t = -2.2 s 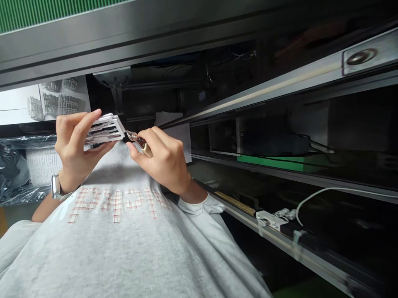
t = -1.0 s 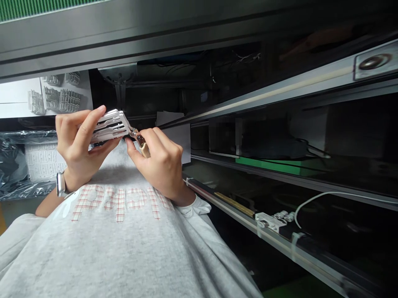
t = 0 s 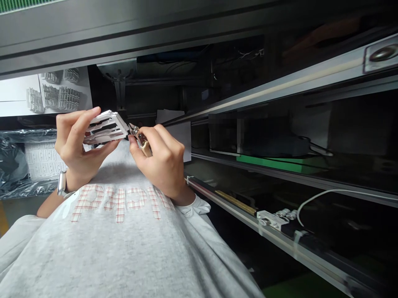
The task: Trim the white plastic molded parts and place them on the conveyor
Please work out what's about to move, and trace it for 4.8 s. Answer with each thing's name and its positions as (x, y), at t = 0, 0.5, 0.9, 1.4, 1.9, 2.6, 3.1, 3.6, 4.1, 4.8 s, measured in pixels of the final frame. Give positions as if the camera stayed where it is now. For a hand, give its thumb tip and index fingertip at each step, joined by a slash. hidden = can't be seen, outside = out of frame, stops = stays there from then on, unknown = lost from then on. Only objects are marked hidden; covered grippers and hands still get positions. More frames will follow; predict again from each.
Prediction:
white plastic molded parts: (107, 128) (109, 128) (110, 129) (111, 133) (117, 143) (119, 144) (122, 138) (118, 131) (83, 134) (74, 128)
cutters with beige handles: (141, 139) (138, 138) (138, 137) (151, 135) (150, 135) (147, 141) (145, 137) (136, 135) (106, 129) (94, 124)
left hand: (121, 137)/(100, 106) (122, 136)/(100, 106) (121, 135)/(99, 107) (122, 141)/(102, 110) (131, 161)/(119, 121) (130, 165)/(127, 124) (129, 160)/(130, 125) (128, 152)/(128, 122) (99, 145)/(97, 125) (94, 142)/(92, 129)
right hand: (131, 135)/(135, 141) (130, 134)/(133, 139) (133, 133)/(133, 139) (124, 135)/(133, 140) (127, 139)/(130, 149) (125, 153)/(129, 146) (117, 152)/(125, 121) (112, 146)/(120, 120) (89, 140)/(94, 126) (77, 133)/(84, 123)

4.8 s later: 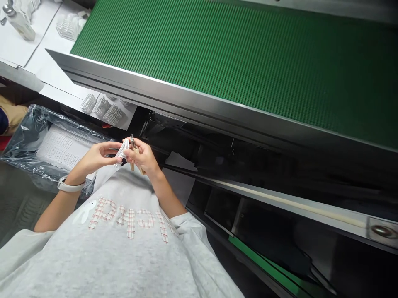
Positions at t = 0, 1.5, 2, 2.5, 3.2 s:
white plastic molded parts: (123, 151) (78, 98) (80, 104) stops
cutters with beige handles: (133, 149) (140, 164) (143, 174) (150, 180) (146, 179)
left hand: (124, 161)/(124, 147) (81, 105)/(75, 101) (78, 136)/(74, 138) (93, 141)/(87, 141) (93, 146)/(90, 148)
right hand: (120, 152)/(123, 142) (132, 155)/(134, 155) (134, 163)/(138, 165) (140, 169)/(145, 173) (135, 169)/(141, 174)

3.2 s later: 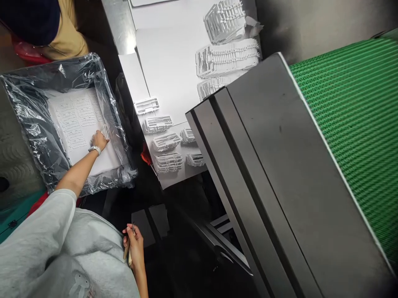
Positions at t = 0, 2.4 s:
right hand: (128, 226)/(126, 226) outside/(153, 292)

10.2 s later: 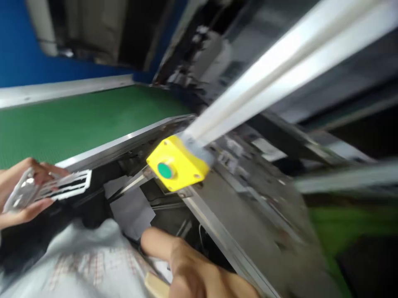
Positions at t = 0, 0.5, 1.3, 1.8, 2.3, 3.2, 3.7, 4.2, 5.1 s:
white plastic molded parts: hidden (40, 293) outside outside outside outside outside outside outside

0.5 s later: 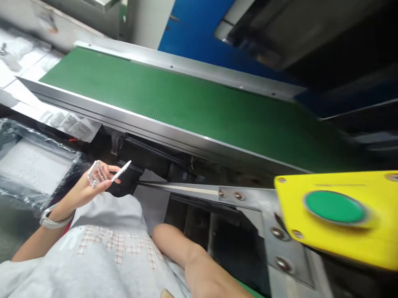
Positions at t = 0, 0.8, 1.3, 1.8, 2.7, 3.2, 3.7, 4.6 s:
cutters with beige handles: hidden (93, 179) (81, 190) (85, 189) (93, 186) (88, 183) stops
white plastic molded parts: (106, 173) (61, 173) (67, 182) (65, 184) (74, 179) (74, 176) (73, 171) (73, 177)
left hand: (112, 179)/(106, 177) (62, 183)/(68, 180) (64, 195)/(81, 169) (67, 201)/(83, 177) (75, 193)/(90, 173) (75, 189)/(88, 171) (75, 182)/(86, 164) (75, 189)/(87, 172)

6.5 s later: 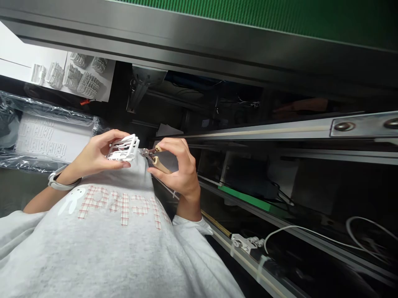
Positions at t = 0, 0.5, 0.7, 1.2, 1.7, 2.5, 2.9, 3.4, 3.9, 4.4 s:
cutters with beige handles: (154, 156) (157, 158) (156, 158) (160, 159) (161, 160) (159, 162) (165, 161) (164, 156) (157, 166) (158, 168)
white plastic molded parts: (124, 149) (127, 148) (127, 149) (126, 149) (126, 151) (125, 154) (121, 154) (121, 154) (125, 154) (129, 156)
left hand: (132, 165)/(133, 141) (133, 166)/(137, 140) (134, 167)/(137, 141) (134, 166)/(136, 139) (134, 170)/(137, 140) (132, 174)/(137, 145) (128, 177)/(135, 142) (128, 166)/(133, 141) (131, 171)/(136, 137) (135, 177)/(144, 136)
right hand: (145, 168)/(156, 142) (148, 169)/(157, 148) (150, 167)/(158, 149) (153, 169)/(159, 150) (154, 166)/(159, 154) (153, 167)/(159, 158) (157, 165)/(166, 156) (155, 163)/(166, 150) (147, 175)/(158, 159) (149, 177)/(161, 157)

